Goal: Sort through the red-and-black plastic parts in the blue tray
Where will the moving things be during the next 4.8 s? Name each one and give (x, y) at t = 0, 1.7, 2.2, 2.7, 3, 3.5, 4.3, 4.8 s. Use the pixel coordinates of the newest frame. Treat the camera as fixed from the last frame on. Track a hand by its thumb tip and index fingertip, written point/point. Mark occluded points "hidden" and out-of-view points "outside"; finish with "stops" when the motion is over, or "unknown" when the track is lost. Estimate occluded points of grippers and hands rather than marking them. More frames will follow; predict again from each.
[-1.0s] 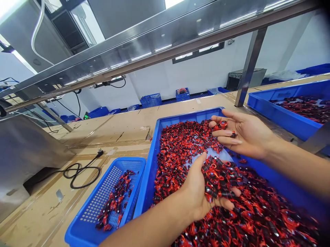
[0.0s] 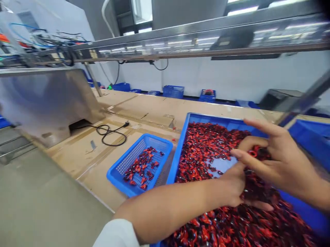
handful of red-and-black plastic parts: (256, 177) hidden (225, 150) (225, 156) (233, 159) (235, 156) (237, 156) (233, 155)

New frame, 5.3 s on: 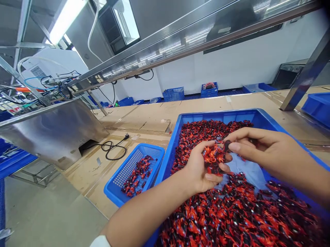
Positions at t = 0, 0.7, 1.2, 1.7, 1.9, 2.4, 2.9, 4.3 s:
handful of red-and-black plastic parts: (214, 156) (214, 159) (208, 155) (202, 154) (201, 156) (203, 158) (203, 153) (202, 151)
small red-and-black plastic part: (227, 145) outside hidden hidden hidden hidden hidden hidden
left hand: (215, 143)/(224, 150) (217, 145)/(221, 155) (207, 143)/(215, 149) (201, 139)/(209, 147) (197, 140)/(209, 147) (198, 138)/(211, 145) (198, 136)/(207, 141) (198, 132)/(208, 136)
right hand: (225, 143)/(224, 144) outside outside unknown

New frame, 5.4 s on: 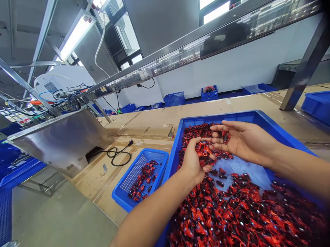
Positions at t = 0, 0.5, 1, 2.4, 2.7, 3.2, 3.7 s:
handful of red-and-black plastic parts: (204, 154) (209, 158) stops
left hand: (200, 138)/(208, 140) (208, 138)/(216, 145) (207, 139)/(217, 146) (208, 142)/(216, 150) (209, 143)/(216, 149) (207, 141)/(216, 149) (207, 141)/(211, 147)
right hand: (218, 123)/(212, 128) (209, 149)/(209, 150) (217, 136)/(212, 145) (214, 173)/(214, 169) (217, 169)/(213, 164) (217, 162)/(212, 160) (211, 158)/(204, 151)

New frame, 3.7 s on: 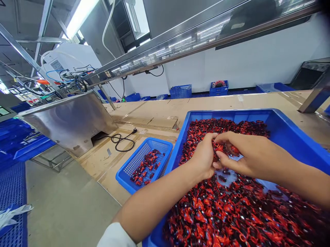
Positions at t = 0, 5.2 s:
handful of red-and-black plastic parts: (219, 151) (287, 143)
left hand: (217, 134)/(220, 140) (317, 137)/(282, 117)
right hand: (219, 152)/(212, 144) (290, 125)/(280, 128)

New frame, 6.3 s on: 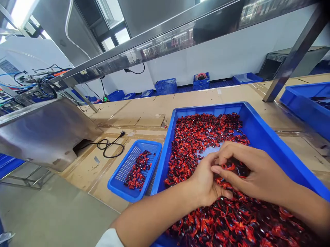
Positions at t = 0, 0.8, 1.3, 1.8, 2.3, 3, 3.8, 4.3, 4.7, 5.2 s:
handful of red-and-black plastic parts: (223, 178) (228, 183) (224, 175) (225, 173) (223, 172) (221, 171) (216, 166) (214, 167) (216, 171) (209, 159)
small bunch of red-and-black plastic parts: (232, 167) (234, 167) (241, 163) (246, 160) (240, 184) (236, 145) (242, 156) (234, 159) (228, 162) (221, 165)
left hand: (221, 154)/(233, 166) (229, 160)/(244, 170) (217, 155)/(238, 164) (220, 155)/(240, 163) (232, 162)/(241, 171) (221, 151)/(227, 161) (218, 148)/(223, 158) (209, 143)/(213, 156) (215, 144)/(219, 162) (210, 139)/(213, 152)
right hand: (213, 165)/(223, 169) (212, 164)/(218, 171) (213, 157)/(211, 155) (217, 152)/(206, 149) (210, 176)/(211, 183) (228, 146)/(221, 145) (234, 135)/(228, 150) (210, 170)/(209, 164) (215, 174)/(218, 174) (216, 164)/(210, 162)

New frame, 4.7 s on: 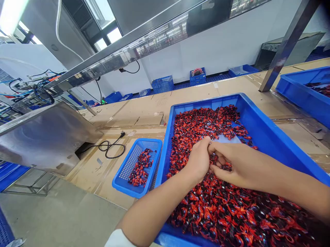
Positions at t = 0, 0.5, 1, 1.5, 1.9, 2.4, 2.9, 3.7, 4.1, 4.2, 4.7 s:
handful of red-and-black plastic parts: (216, 161) (208, 151) (213, 153) (211, 152) (210, 150) (210, 152) (213, 155) (211, 155) (213, 153) (211, 152) (213, 162)
small bunch of red-and-black plastic parts: (225, 150) (219, 154) (224, 146) (228, 140) (225, 136) (224, 135) (243, 126) (244, 142) (245, 144) (248, 143) (244, 142)
left hand: (213, 135)/(218, 153) (208, 131)/(211, 144) (213, 128)/(219, 149) (218, 128)/(220, 144) (215, 125)/(216, 145) (216, 125)/(216, 143) (218, 130)/(222, 139) (213, 135)/(220, 145) (215, 127)/(219, 146) (208, 123)/(217, 143) (215, 136)/(201, 160)
right hand: (214, 164)/(217, 164) (214, 154)/(209, 153) (219, 148)/(214, 145) (222, 140)/(216, 138) (221, 136)/(212, 128) (217, 138)/(208, 128) (237, 118)/(231, 129) (217, 138)/(219, 138) (218, 141)/(218, 139) (218, 139)/(222, 141) (215, 141)/(216, 144)

